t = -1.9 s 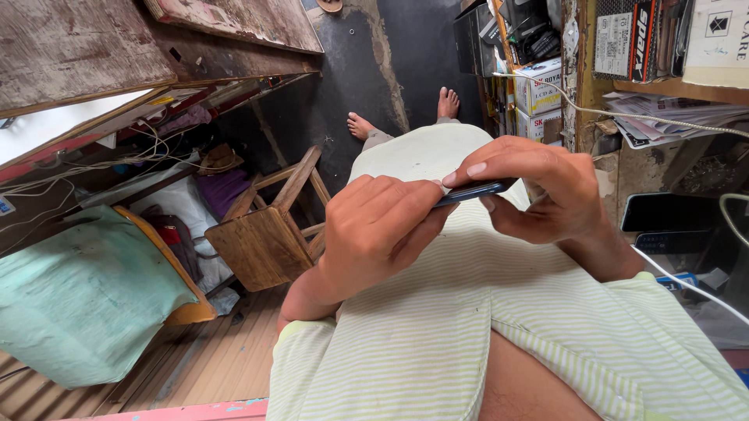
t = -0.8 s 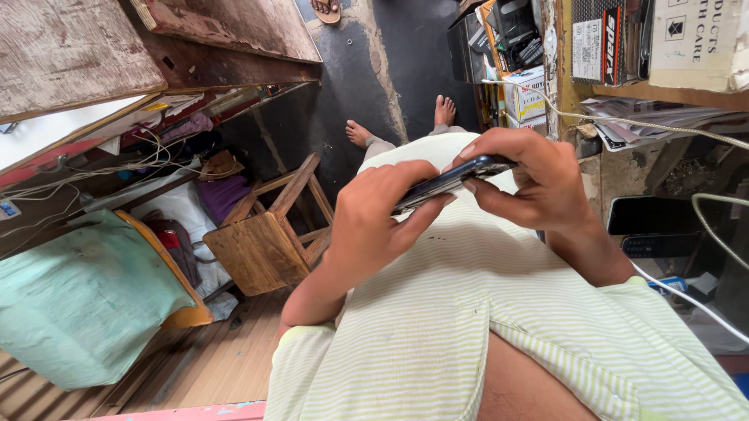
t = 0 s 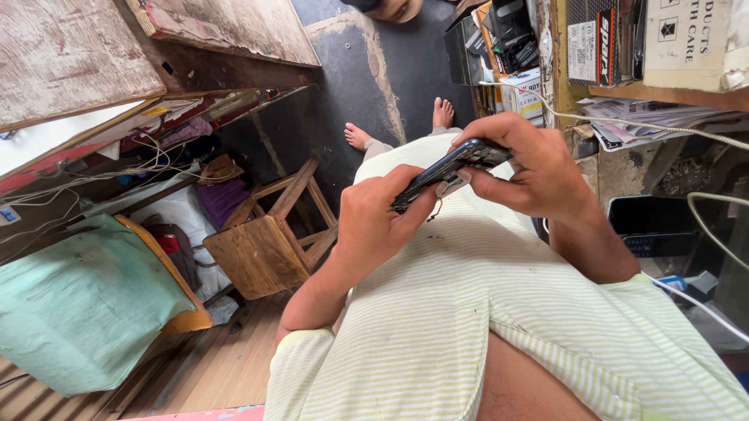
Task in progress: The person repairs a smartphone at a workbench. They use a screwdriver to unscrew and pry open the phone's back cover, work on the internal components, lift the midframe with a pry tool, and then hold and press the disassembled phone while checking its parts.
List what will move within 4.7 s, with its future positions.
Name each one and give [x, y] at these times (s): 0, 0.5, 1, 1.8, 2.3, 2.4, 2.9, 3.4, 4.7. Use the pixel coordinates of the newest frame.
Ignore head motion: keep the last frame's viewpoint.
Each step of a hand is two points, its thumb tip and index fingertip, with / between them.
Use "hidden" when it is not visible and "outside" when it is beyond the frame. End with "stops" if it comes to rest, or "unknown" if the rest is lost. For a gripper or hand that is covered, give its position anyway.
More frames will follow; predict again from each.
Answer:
blue smartphone with exposed internals: [449, 173] [449, 172] [448, 189] [465, 194] [465, 196] [469, 198] [493, 177] [518, 177] [487, 224]
left hand: [436, 189]/[432, 177] [443, 184]/[424, 184] [450, 201]/[418, 211] [463, 212]/[431, 218] [459, 215]/[428, 224] [466, 221]/[435, 225] [494, 183]/[475, 176] [514, 173]/[510, 166] [479, 245]/[445, 170]
right hand: [463, 172]/[468, 136] [479, 163]/[463, 139] [480, 177]/[473, 154] [494, 179]/[487, 158] [498, 181]/[487, 161] [502, 182]/[489, 163] [549, 159]/[535, 115] [579, 126]/[570, 95] [517, 214]/[542, 150]

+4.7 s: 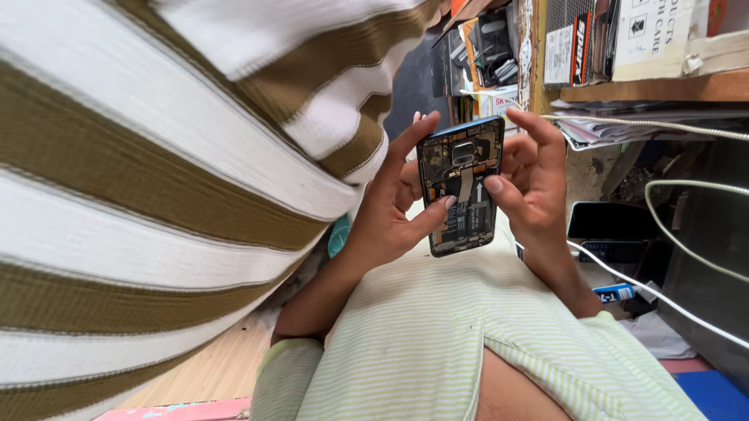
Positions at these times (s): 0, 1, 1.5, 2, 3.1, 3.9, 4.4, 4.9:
blue smartphone with exposed internals: [461, 187] [467, 199] [463, 198] [460, 197] [438, 183] [426, 197] [431, 192] [424, 186]
left hand: [452, 205]/[427, 119] [445, 208]/[444, 135] [446, 202]/[444, 127] [441, 205]/[436, 130] [427, 216]/[410, 144] [409, 206]/[392, 141] [413, 194]/[398, 132] [406, 189]/[392, 124]
right hand: [491, 181]/[518, 122] [472, 184]/[500, 131] [462, 186]/[496, 129] [462, 181]/[492, 128] [441, 188]/[470, 124] [449, 181]/[461, 119] [430, 175]/[456, 118] [438, 168]/[456, 119]

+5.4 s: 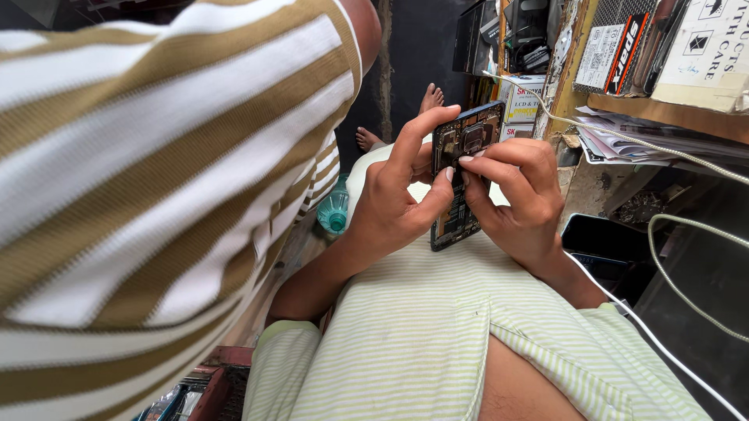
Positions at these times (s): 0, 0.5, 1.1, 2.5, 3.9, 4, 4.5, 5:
blue smartphone with exposed internals: [463, 177] [468, 180] [462, 188] [472, 195] [474, 191] [474, 191] [469, 188] [465, 185]
left hand: [447, 176]/[447, 112] [455, 180]/[456, 117] [445, 175]/[438, 121] [452, 191]/[453, 147] [467, 187]/[462, 135] [468, 186]/[463, 135] [457, 183]/[451, 130] [454, 181]/[444, 128]
right hand: [468, 172]/[469, 160] [474, 170]/[481, 159] [489, 179]/[510, 124] [470, 186]/[527, 142] [475, 181]/[527, 135] [474, 182]/[526, 134] [476, 179]/[523, 129] [461, 177]/[519, 126]

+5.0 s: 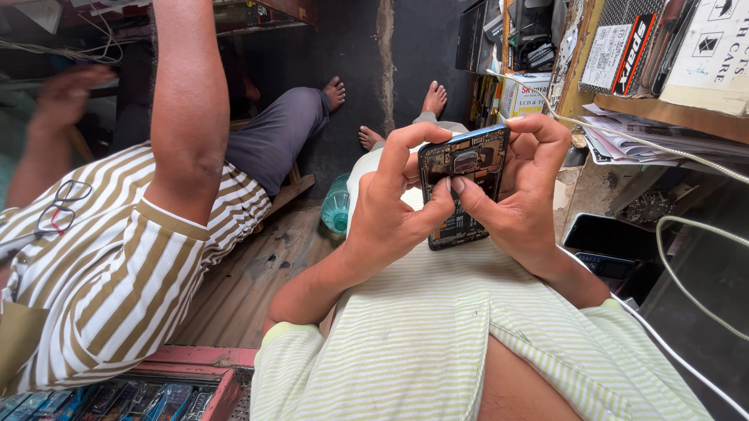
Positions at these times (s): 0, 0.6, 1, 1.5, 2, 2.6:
blue smartphone with exposed internals: [461, 189] [463, 193] [462, 195] [456, 189] [438, 168] [449, 179]
left hand: [450, 186]/[439, 133] [450, 189]/[440, 135] [451, 191]/[442, 132] [445, 177]/[429, 124] [433, 158]/[404, 110] [449, 181]/[428, 145]
right hand: [459, 181]/[515, 130] [483, 186]/[522, 138] [480, 191]/[521, 141] [489, 190]/[505, 143] [468, 190]/[472, 150] [469, 168]/[481, 151]

